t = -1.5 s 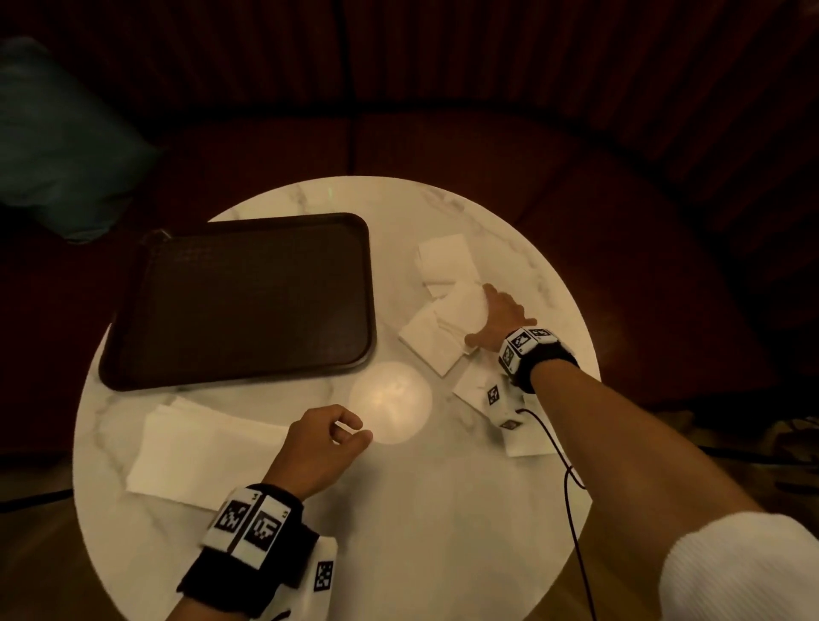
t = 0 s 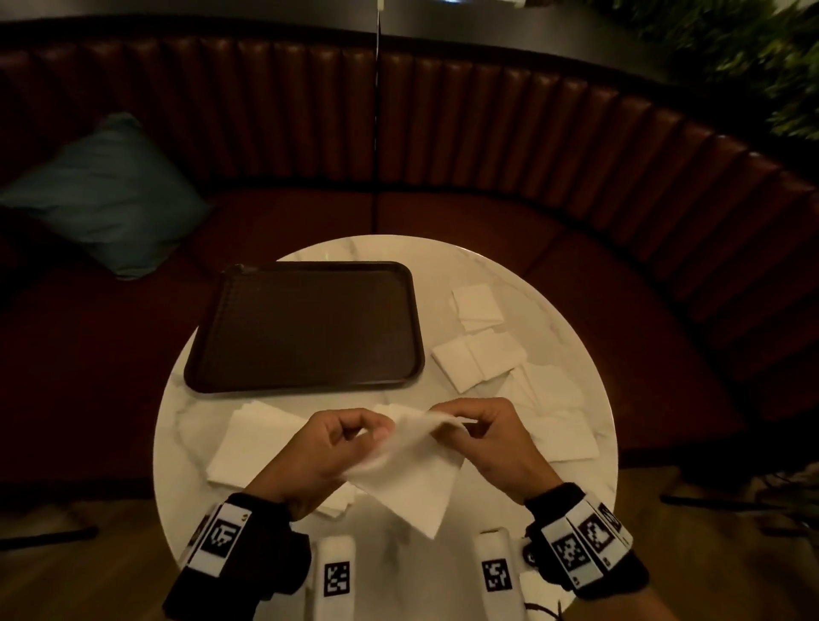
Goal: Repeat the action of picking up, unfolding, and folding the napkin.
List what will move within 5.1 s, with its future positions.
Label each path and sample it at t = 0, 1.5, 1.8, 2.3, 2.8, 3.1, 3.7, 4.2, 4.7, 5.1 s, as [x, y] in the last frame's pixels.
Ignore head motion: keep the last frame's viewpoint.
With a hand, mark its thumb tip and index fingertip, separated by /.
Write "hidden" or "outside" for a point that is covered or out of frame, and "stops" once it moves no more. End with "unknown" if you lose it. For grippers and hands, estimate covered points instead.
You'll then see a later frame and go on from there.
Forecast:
white paper napkin: [409, 467] [373, 423] [313, 441] [298, 441] [301, 449] [300, 453] [267, 439] stops
white paper napkin: [495, 352] [495, 352] [495, 352] [495, 352] [495, 352] [495, 352] [488, 345] [477, 349] [462, 353] [397, 412]
left hand: [391, 445]/[398, 428] [347, 452]/[338, 444] [258, 425]/[257, 426] [249, 428]/[235, 447] [263, 423]/[240, 430] [266, 429]/[238, 435] [355, 493]/[351, 480] [345, 493]/[340, 482] [349, 460]/[342, 446] [407, 422]/[379, 317]
right hand: [433, 427]/[424, 423] [437, 382]/[426, 386] [366, 488]/[364, 481] [340, 466]/[350, 478] [344, 467]/[356, 485] [354, 444]/[377, 461] [475, 369]/[493, 349] [468, 378]/[482, 374] [469, 361]/[475, 347] [446, 439]/[445, 408]

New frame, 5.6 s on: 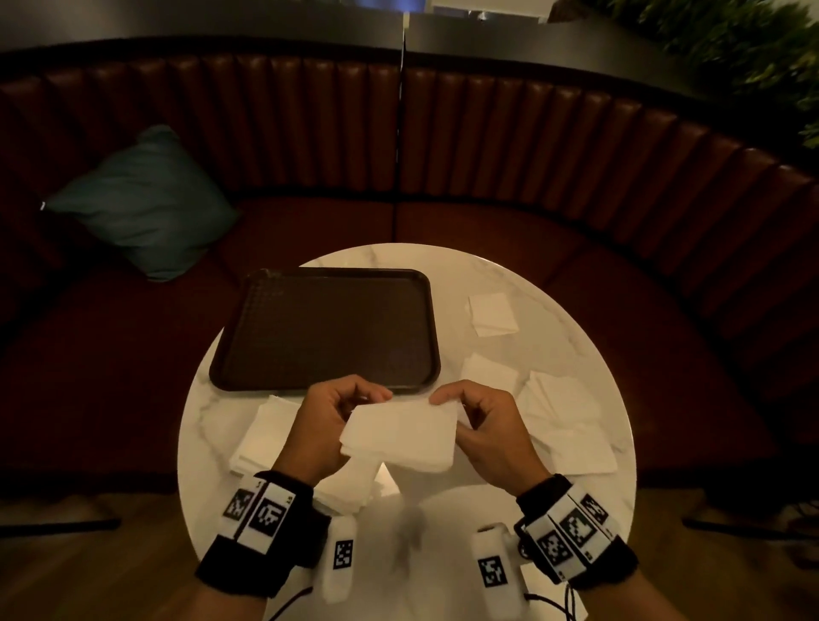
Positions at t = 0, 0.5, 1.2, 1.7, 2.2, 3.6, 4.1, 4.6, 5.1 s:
white paper napkin: [401, 434] [431, 425] [313, 445] [296, 420] [315, 414] [315, 414] [315, 414] [315, 414] hidden
white paper napkin: [489, 373] [489, 373] [489, 373] [489, 373] [481, 370] [465, 363] [461, 421] [415, 446] [331, 438]
left hand: [388, 419]/[390, 402] [403, 386]/[401, 384] [282, 407]/[279, 419] [280, 415]/[266, 422] [295, 419]/[279, 408] [409, 416]/[414, 407] [437, 405]/[431, 375] [379, 377]/[374, 358] [291, 426]/[290, 418]
right hand: [427, 417]/[427, 404] [435, 420]/[436, 375] [378, 445]/[383, 458] [362, 456]/[375, 463] [468, 405]/[474, 388] [498, 368]/[474, 375] [485, 364]/[465, 381] [452, 445]/[447, 437] [399, 425]/[407, 429]

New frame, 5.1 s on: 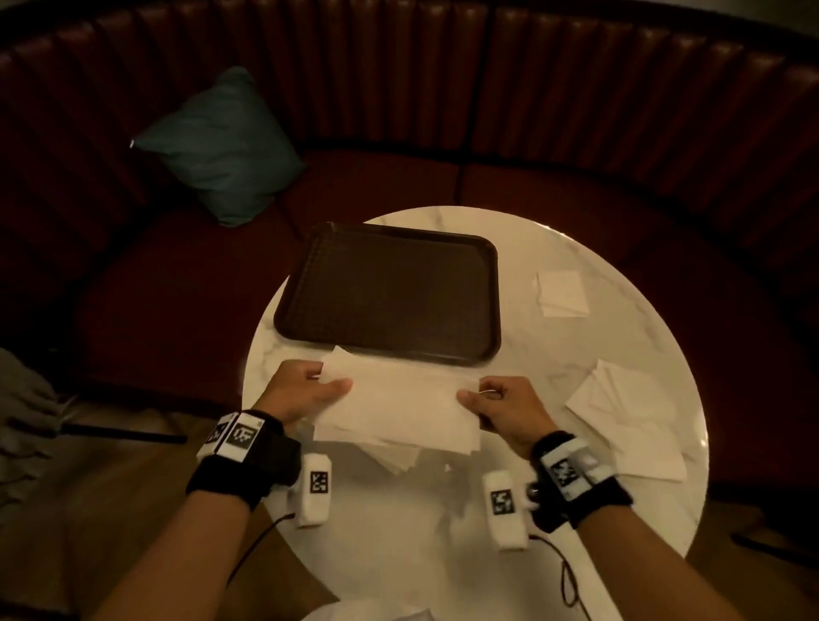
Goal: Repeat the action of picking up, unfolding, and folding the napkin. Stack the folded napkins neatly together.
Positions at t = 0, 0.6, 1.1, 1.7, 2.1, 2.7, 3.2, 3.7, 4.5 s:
white paper napkin: [399, 403] [368, 393] [366, 390] [366, 390] [366, 390] [366, 390] [366, 390] [366, 390] hidden
white paper napkin: [642, 393] [642, 393] [642, 393] [644, 392] [636, 376] [510, 362] [492, 367] [499, 410] [372, 398]
left hand: [352, 382]/[350, 374] [337, 374]/[322, 377] [341, 375]/[321, 370] [428, 494]/[426, 481] [433, 469]/[434, 458] [496, 352]/[492, 341] [478, 354]/[470, 342] [484, 351]/[467, 325] [325, 382]/[311, 402]
right hand: [459, 397]/[467, 402] [426, 413]/[436, 411] [452, 401]/[469, 379] [621, 419]/[636, 400] [657, 373]/[649, 372] [533, 372]/[549, 312] [519, 387]/[519, 355] [505, 373]/[502, 398] [408, 420]/[422, 433]

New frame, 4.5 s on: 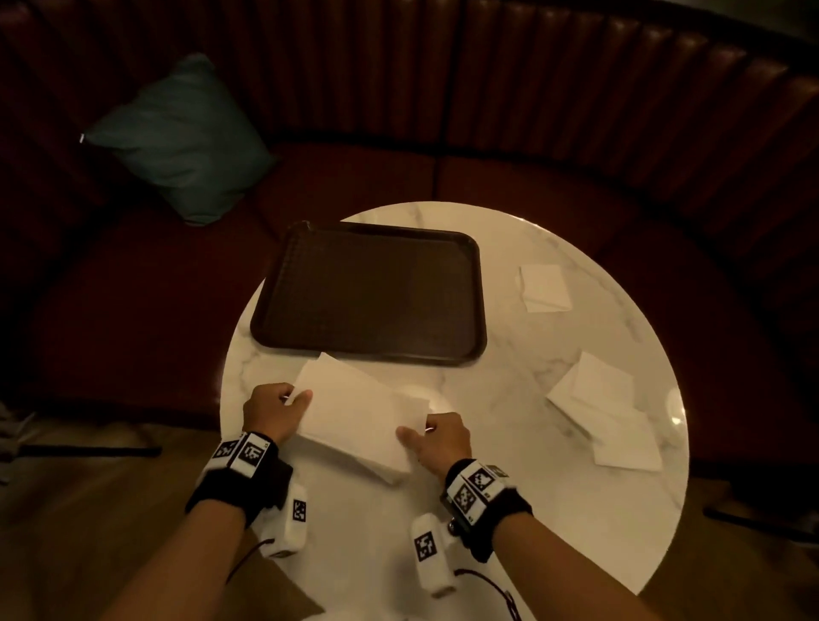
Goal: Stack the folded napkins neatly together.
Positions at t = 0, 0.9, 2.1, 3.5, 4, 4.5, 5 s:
white paper napkin: [603, 383] [603, 383] [569, 364] [483, 460] [532, 393] [524, 407] [498, 391]
left hand: [308, 392]/[295, 414] [320, 390]/[293, 376] [476, 431]/[472, 402] [495, 389]/[504, 385] [491, 412]/[504, 378] [498, 393]/[501, 374] [477, 395]/[485, 373]
right hand: [397, 427]/[413, 440] [498, 409]/[519, 414] [574, 377]/[579, 399] [521, 408]/[504, 393] [538, 397]/[520, 379] [589, 416]/[544, 367] [577, 412]/[543, 388]

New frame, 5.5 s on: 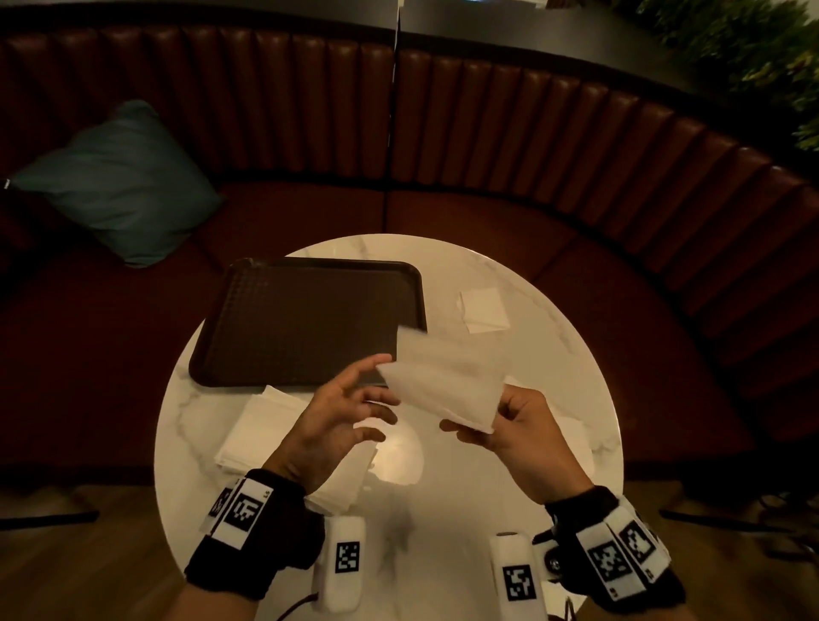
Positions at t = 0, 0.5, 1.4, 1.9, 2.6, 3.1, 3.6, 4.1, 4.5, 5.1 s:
white paper napkin: [447, 378] [377, 451] [305, 441] [303, 443] [297, 443] [283, 432] stops
white paper napkin: hidden [521, 409] [521, 409] [521, 409] [521, 409] [512, 407] [471, 404] [467, 417] [441, 423] [453, 412]
left hand: [388, 415]/[397, 362] [361, 385]/[364, 384] [254, 417]/[247, 430] [270, 416]/[259, 391] [298, 457]/[290, 475] [325, 474]/[312, 496] [485, 441]/[443, 381] [446, 384]/[445, 375] [430, 386]/[416, 366] [469, 430]/[460, 377]
right hand: [460, 409]/[448, 387] [391, 434]/[391, 425] [363, 436]/[368, 449] [342, 452]/[351, 408] [355, 426]/[373, 399] [515, 439]/[521, 406] [473, 399]/[474, 416] [488, 394]/[485, 402] [474, 389]/[455, 390] [481, 374]/[460, 374]

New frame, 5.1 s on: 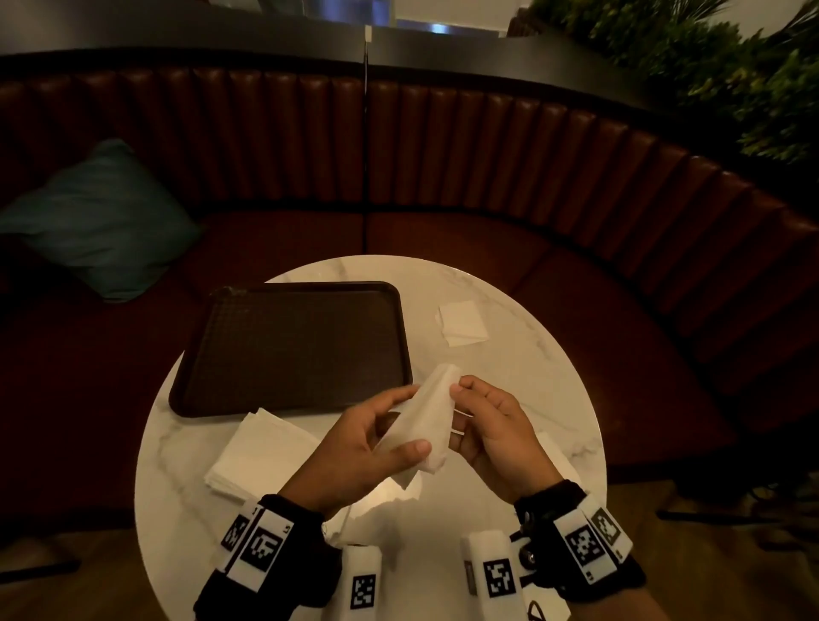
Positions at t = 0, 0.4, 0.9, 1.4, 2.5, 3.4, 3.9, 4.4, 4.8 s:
white paper napkin: [422, 423] [399, 419] [375, 402] [426, 378] [276, 465] [284, 459] stops
white paper napkin: [557, 457] [557, 457] [557, 457] [557, 457] [557, 457] [551, 466] [523, 463] [524, 452] [436, 438]
left hand: [438, 438]/[429, 388] [389, 390]/[403, 395] [384, 404]/[387, 383] [330, 406]/[326, 384] [243, 437]/[238, 445] [297, 468]/[282, 462] [389, 494]/[381, 486] [361, 485]/[351, 479] [380, 440]/[359, 418]
right hand: [451, 385]/[431, 385] [486, 362]/[452, 384] [416, 419]/[418, 399] [467, 359]/[455, 355] [336, 467]/[351, 476] [482, 457]/[496, 446] [548, 506]/[545, 493] [532, 475]/[555, 485] [458, 454]/[469, 425]

